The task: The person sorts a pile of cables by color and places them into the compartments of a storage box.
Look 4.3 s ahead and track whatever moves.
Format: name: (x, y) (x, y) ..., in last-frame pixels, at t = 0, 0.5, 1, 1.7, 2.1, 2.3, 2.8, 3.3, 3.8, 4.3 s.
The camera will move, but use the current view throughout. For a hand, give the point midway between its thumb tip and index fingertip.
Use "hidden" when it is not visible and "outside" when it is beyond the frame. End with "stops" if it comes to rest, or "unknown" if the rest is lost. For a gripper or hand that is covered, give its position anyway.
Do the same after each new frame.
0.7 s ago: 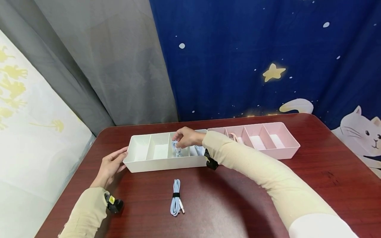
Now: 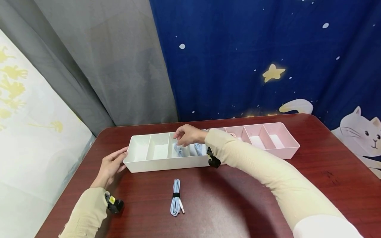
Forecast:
right hand: (172, 142) (172, 144) (175, 152) (175, 175) (174, 182) (175, 183) (173, 184) (171, 185) stops

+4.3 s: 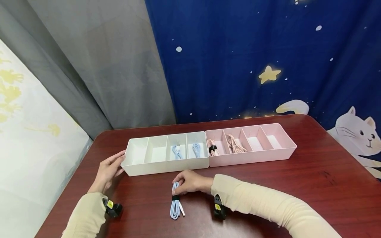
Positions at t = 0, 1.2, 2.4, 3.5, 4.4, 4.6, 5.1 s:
light blue coiled cable with black strap: (176, 200) (179, 200) (175, 188) (156, 169) (154, 153) (154, 150) (154, 144)
right hand: (169, 190) (170, 189) (164, 178) (144, 160) (143, 144) (145, 140) (145, 134)

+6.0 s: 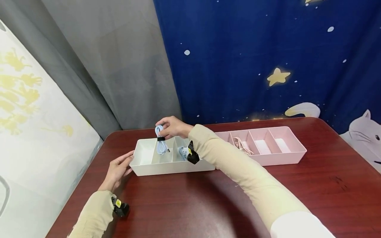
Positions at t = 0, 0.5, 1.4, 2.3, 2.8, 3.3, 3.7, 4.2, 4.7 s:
light blue coiled cable with black strap: (161, 140) (162, 143) (159, 152) (161, 155) (162, 155) (162, 155) (162, 155) (162, 155) (165, 156)
right hand: (153, 131) (154, 134) (153, 145) (154, 151) (154, 152) (153, 151) (153, 151) (154, 150) (154, 146)

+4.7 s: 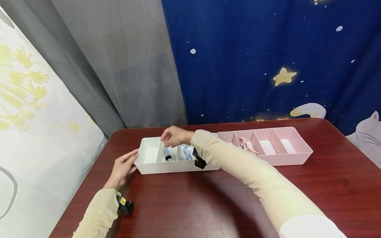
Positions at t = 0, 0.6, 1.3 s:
right hand: (159, 145) (164, 144) (191, 145)

